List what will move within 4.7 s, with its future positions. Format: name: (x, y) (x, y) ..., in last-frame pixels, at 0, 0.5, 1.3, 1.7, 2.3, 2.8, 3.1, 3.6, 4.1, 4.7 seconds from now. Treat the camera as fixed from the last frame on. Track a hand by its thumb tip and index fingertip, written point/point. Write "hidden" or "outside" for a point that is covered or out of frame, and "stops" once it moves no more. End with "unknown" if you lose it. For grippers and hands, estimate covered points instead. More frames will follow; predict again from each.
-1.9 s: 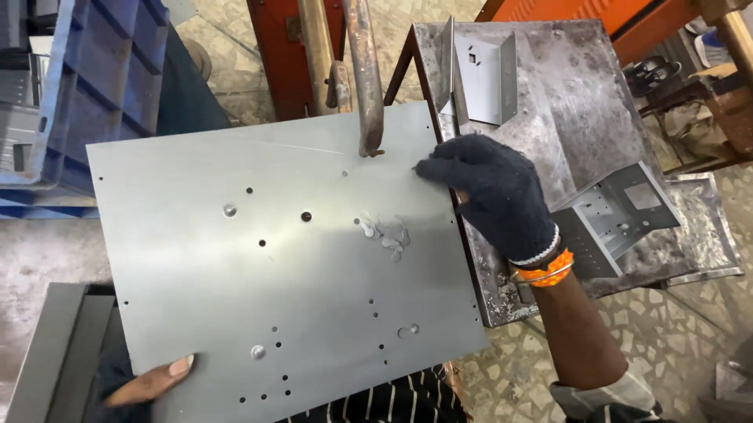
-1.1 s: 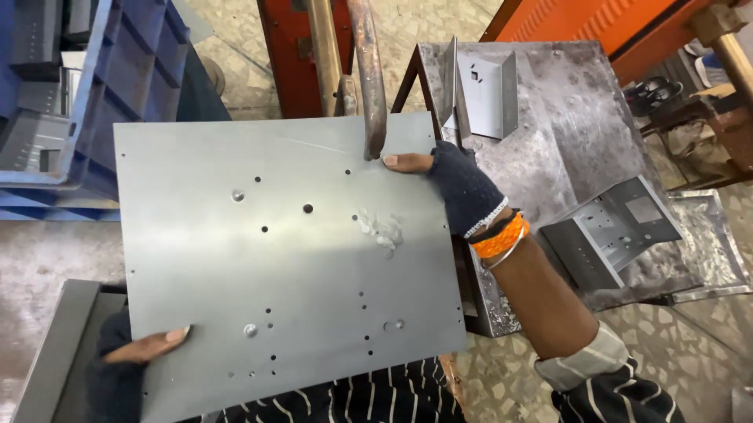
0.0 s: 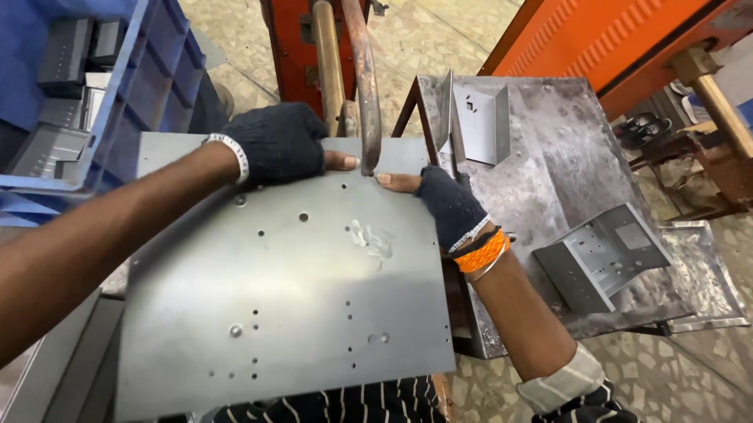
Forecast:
left hand: (355, 169)/(300, 170) (353, 172)/(292, 169) (349, 168)/(298, 172) (350, 168)/(296, 170) (347, 168)/(295, 171) (347, 155)/(295, 169) (347, 155)/(297, 167) (349, 158)/(307, 167) (348, 145)/(300, 157) (348, 148)/(299, 159)
right hand: (378, 172)/(378, 167) (381, 176)/(378, 179) (384, 198)/(377, 188) (380, 178)/(379, 184) (377, 182)/(378, 186) (374, 178)/(377, 180) (375, 176)/(375, 183) (373, 181)/(374, 178) (377, 174)/(379, 172) (376, 173)/(378, 174)

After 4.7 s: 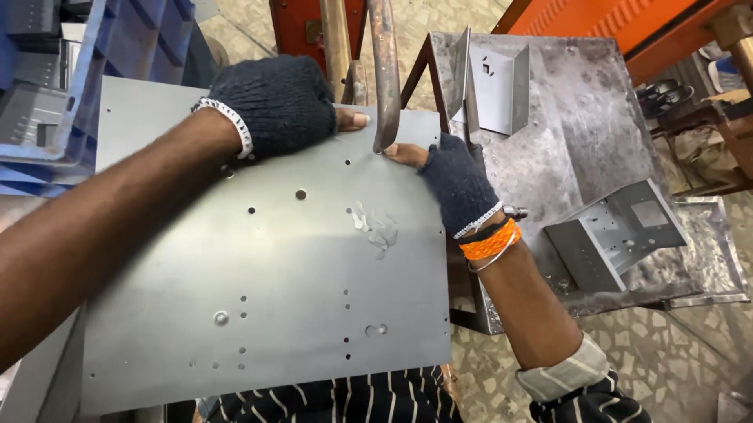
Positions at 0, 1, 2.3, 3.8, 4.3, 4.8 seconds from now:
left hand: (361, 122)/(306, 134) (355, 125)/(299, 135) (352, 137)/(296, 146) (348, 111)/(295, 137) (352, 114)/(300, 135) (353, 117)/(300, 142)
right hand: (391, 151)/(392, 152) (393, 150)/(390, 162) (397, 159)/(392, 133) (414, 140)/(405, 129) (417, 140)/(407, 125) (416, 142)/(420, 112)

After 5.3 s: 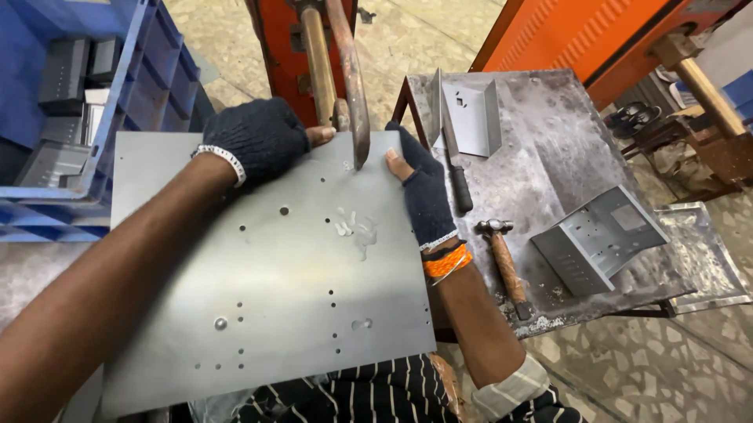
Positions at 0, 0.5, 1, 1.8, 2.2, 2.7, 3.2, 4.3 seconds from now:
large gray metal sheet with holes: (272, 258) (268, 260) (269, 254) (271, 257) (271, 260) (253, 278) (318, 318) (391, 326)
left hand: (333, 134)/(290, 157) (334, 136)/(290, 160) (333, 129)/(291, 148) (334, 134)/(290, 160) (333, 135)/(291, 155) (316, 147)/(273, 174) (373, 197)/(336, 203) (401, 205)/(363, 230)
right hand: (389, 154)/(392, 129) (391, 156)/(391, 133) (390, 149)/(392, 124) (391, 156)/(393, 128) (391, 155)/(390, 131) (430, 208)/(387, 203) (491, 292)/(447, 290) (505, 273)/(490, 265)

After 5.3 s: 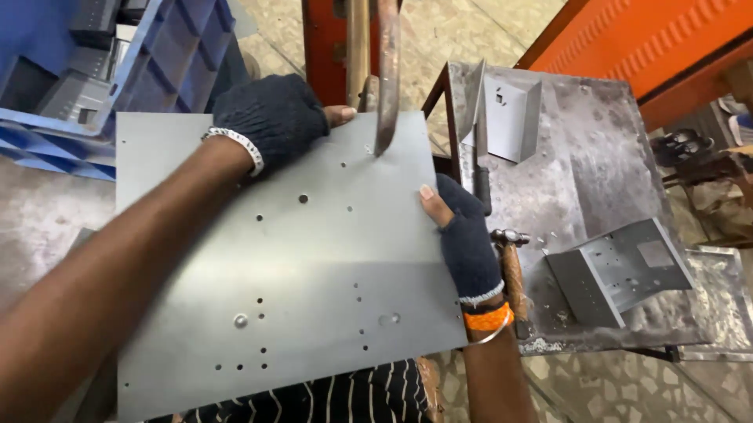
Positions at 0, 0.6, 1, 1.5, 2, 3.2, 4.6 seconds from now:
large gray metal sheet with holes: (289, 251) (295, 248) (298, 249) (302, 254) (302, 248) (300, 248) (304, 255)
left hand: (350, 115)/(307, 130) (353, 115)/(311, 127) (356, 114)/(315, 130) (358, 114)/(316, 130) (360, 113)/(313, 126) (357, 117)/(315, 134) (359, 122)/(320, 138)

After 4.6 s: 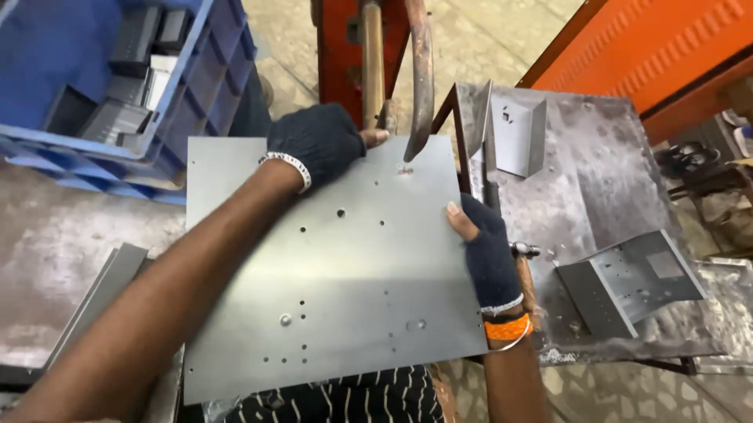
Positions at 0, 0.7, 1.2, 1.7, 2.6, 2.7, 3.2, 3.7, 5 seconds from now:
large gray metal sheet with holes: (331, 260) (327, 257) (321, 259) (327, 244) (330, 249) (330, 255) stops
right hand: (450, 206)/(439, 193) (453, 211)/(442, 204) (451, 211)/(438, 206) (453, 207)/(440, 200) (451, 210)/(441, 207) (452, 212)/(441, 207) (452, 217)/(451, 207) (453, 214)/(444, 208) (451, 213)/(442, 203)

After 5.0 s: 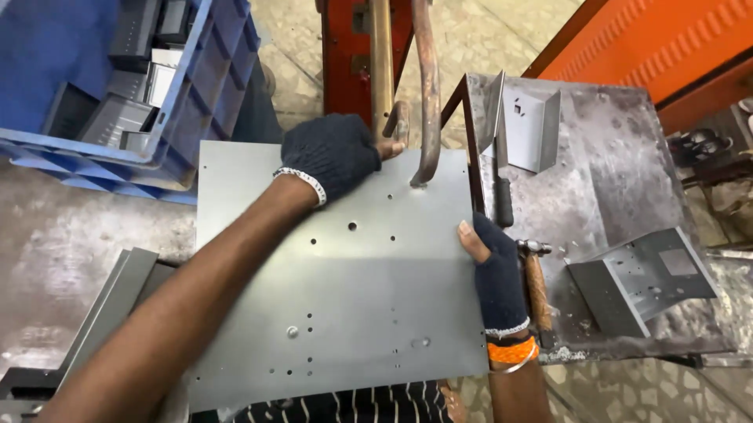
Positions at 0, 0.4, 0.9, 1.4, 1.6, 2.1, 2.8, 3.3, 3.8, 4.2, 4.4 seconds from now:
left hand: (402, 146)/(359, 159) (402, 147)/(361, 164) (405, 149)/(362, 170) (402, 146)/(356, 170) (401, 145)/(359, 168) (399, 147)/(355, 172) (393, 144)/(352, 172) stops
right hand: (461, 228)/(452, 217) (464, 229)/(453, 219) (463, 234)/(455, 221) (462, 229)/(449, 217) (464, 225)/(448, 217) (461, 224)/(453, 213) (461, 222)/(447, 209) stops

